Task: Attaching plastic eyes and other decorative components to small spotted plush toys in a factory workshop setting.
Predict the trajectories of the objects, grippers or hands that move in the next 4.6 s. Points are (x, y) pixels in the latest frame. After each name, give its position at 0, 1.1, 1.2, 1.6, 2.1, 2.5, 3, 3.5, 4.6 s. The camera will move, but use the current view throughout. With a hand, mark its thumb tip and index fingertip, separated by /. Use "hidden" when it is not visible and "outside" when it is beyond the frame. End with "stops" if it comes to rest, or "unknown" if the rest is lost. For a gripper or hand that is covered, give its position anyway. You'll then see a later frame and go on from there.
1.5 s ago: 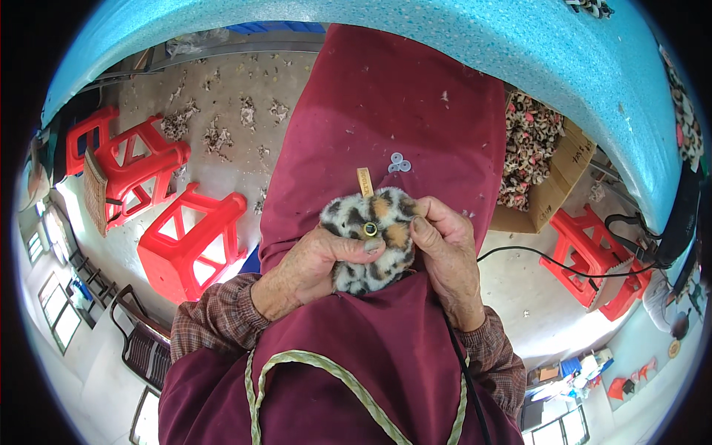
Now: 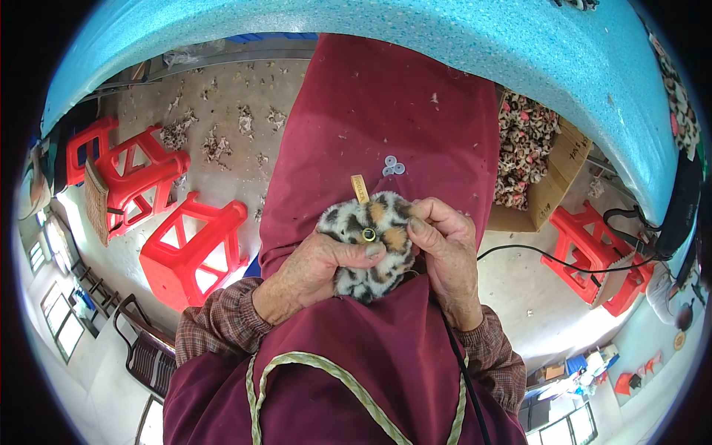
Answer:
spotted plush toy: (369, 244) (333, 206) (334, 203) (335, 202) (335, 203) (345, 191) (353, 205) (365, 216) (362, 213)
plastic safety eye: hidden hidden hidden (576, 0) (589, 11) (619, 97) (400, 208) (407, 196) (399, 225)
left hand: (377, 250)/(391, 222) (340, 204)/(352, 181) (337, 199)/(348, 179) (339, 198)/(348, 179) (340, 199)/(349, 178) (350, 191)/(360, 166) (363, 206)/(368, 176) (371, 211)/(379, 183) (374, 220)/(377, 190)
right hand: (410, 217)/(405, 228) (606, 12)/outside (599, 4)/outside (586, 4)/outside (591, 18)/(588, 5) (614, 100)/(606, 72) (404, 212)/(402, 192) (408, 203)/(408, 184) (400, 229)/(401, 211)

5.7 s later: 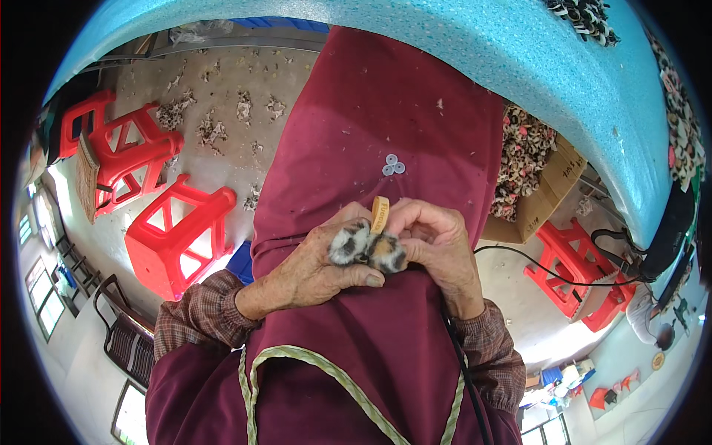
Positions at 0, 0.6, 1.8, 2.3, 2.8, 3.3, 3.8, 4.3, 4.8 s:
spotted plush toy: (369, 246) (350, 306) (368, 321) (365, 313) (367, 317) (365, 324) (365, 323) (368, 315) (367, 284)
left hand: (380, 279)/(383, 238) (352, 300)/(353, 290) (356, 331)/(352, 314) (347, 323)/(351, 310) (345, 326)/(345, 313) (355, 315)/(365, 298) (347, 315)/(369, 290) (361, 302)/(368, 290) (373, 291)/(380, 266)
right hand: (389, 244)/(386, 230) (382, 315)/(392, 310) (379, 306)/(380, 294) (393, 309)/(389, 306) (390, 309)/(384, 303) (394, 317)/(387, 308) (390, 317)/(386, 308) (387, 308)/(395, 298) (376, 302)/(395, 291)

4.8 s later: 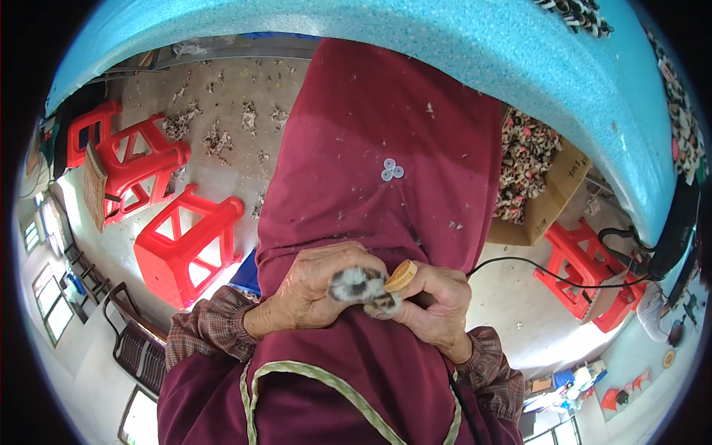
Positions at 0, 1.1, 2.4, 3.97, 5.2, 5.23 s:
spotted plush toy: (367, 290) (353, 305) (355, 285) (366, 260) stops
translucent plastic washer: (398, 171) (363, 263) hidden hidden hidden hidden
left hand: (373, 297)/(380, 273) (352, 304)/(368, 291) (368, 279)/(372, 242) (369, 272)/(369, 240) (341, 226)/(372, 236) (339, 226)/(372, 235)
right hand: (377, 308)/(396, 298) (371, 258)/(362, 244) (377, 266)/(377, 252) (371, 273)/(385, 261) (402, 240)/(403, 234) (402, 240)/(402, 233)

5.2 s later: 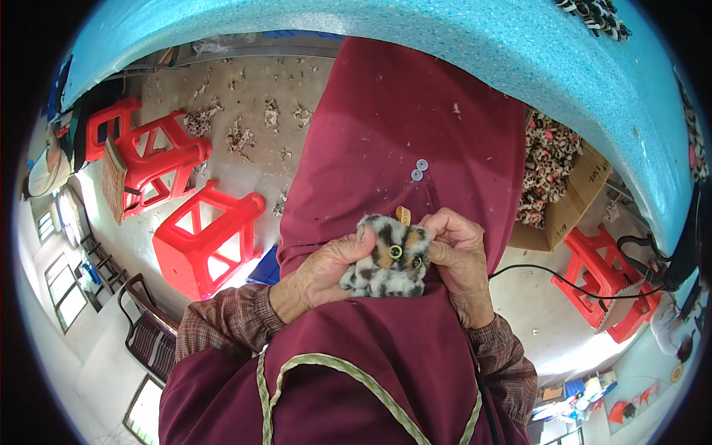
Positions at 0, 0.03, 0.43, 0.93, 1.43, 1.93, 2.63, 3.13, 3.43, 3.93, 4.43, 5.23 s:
spotted plush toy: (389, 258) (390, 258) (393, 257) (396, 251) (395, 262) (402, 270) (406, 263) (406, 270) (405, 266) (410, 265) (379, 225) (361, 204)
plastic safety eye: (417, 263) (419, 261) (424, 261) (430, 250) (433, 263) (436, 277) (445, 265) (446, 268) (446, 271) (449, 267) (410, 226) (391, 199)
left hand: (364, 227)/(395, 237) (363, 227)/(395, 237) (365, 234)/(399, 238) (375, 219)/(405, 222) (384, 229)/(406, 244) (389, 237)/(410, 253) (392, 243)/(413, 249) (389, 253)/(413, 259) (386, 247)/(416, 249) (385, 246)/(415, 248) (364, 226)/(385, 203) (348, 197)/(364, 186)
right hand: (424, 243)/(425, 236) (424, 243)/(425, 236) (429, 225)/(423, 222) (430, 228)/(439, 204) (421, 254)/(423, 234) (426, 242)/(424, 208) (417, 230)/(412, 219) (420, 234)/(415, 226) (421, 234)/(418, 224) (425, 229)/(422, 223) (533, 183)/(530, 168) (613, 60)/(615, 44)

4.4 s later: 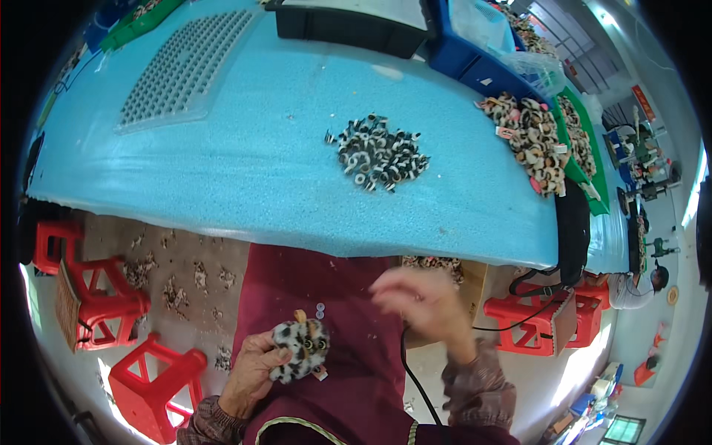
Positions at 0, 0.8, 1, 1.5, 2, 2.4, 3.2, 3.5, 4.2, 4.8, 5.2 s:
spotted plush toy: (300, 347) (287, 338) (291, 341) (287, 340) (292, 340) (292, 340) (300, 344) (305, 337) (307, 349) (313, 359) (318, 365)
plastic safety eye: (320, 344) (305, 331) (309, 334) (306, 332) (310, 332) (309, 332) hidden hidden hidden hidden hidden
black and white plastic toy part: hidden hidden hidden hidden (420, 157) (429, 161) (437, 230) (351, 328) (321, 348) hidden hidden
left hand: (291, 349)/(301, 333) (277, 334)/(286, 327) (281, 335)/(289, 328) (279, 334)/(286, 326) (283, 331)/(290, 324) (283, 332)/(290, 325) (292, 336)/(300, 328) (295, 322)/(308, 320) (306, 341)/(315, 338) (325, 368)/(314, 354) (319, 381)/(320, 362)
right hand: (381, 293)/(378, 286) (432, 176)/(432, 162) (444, 147)/(442, 136) (423, 136)/(419, 128) (424, 156)/(418, 144) (432, 159)/(431, 149) (436, 234)/(431, 221) (352, 334)/(345, 324) (328, 348)/(319, 326) (328, 356)/(328, 350) (331, 366)/(322, 336)

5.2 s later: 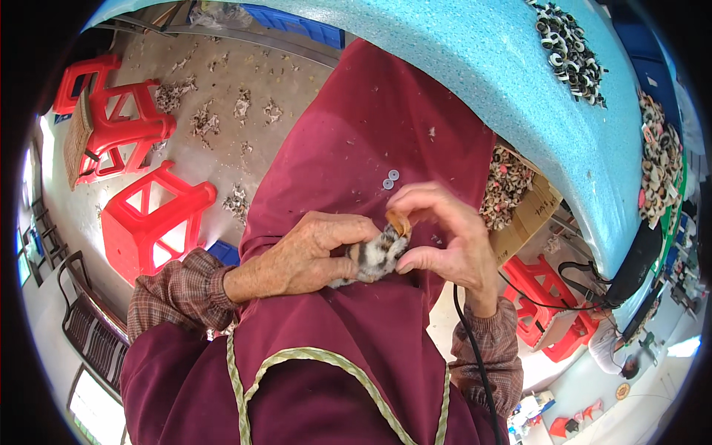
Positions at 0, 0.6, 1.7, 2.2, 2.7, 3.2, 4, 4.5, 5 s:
spotted plush toy: (375, 254) (339, 287) (359, 287) (355, 285) (329, 258) hidden hidden (344, 174) (343, 183)
translucent plastic washer: (394, 175) (394, 175) (361, 244) (354, 259) hidden hidden hidden hidden hidden
left hand: (365, 274)/(377, 250) (322, 279)/(327, 276) (338, 286)/(348, 280) (320, 262)/(346, 264) (316, 243)/(327, 227) (345, 224)/(353, 217) (344, 213)/(352, 204) (335, 168)/(342, 169) (339, 173)/(344, 169)
right hand: (391, 262)/(402, 219) (357, 318)/(360, 308) (365, 241)/(363, 233) (361, 263)/(355, 250) (344, 244)/(343, 238) (375, 232)/(371, 226) (351, 229)/(364, 213) (349, 184)/(358, 174) (348, 183)/(355, 173)

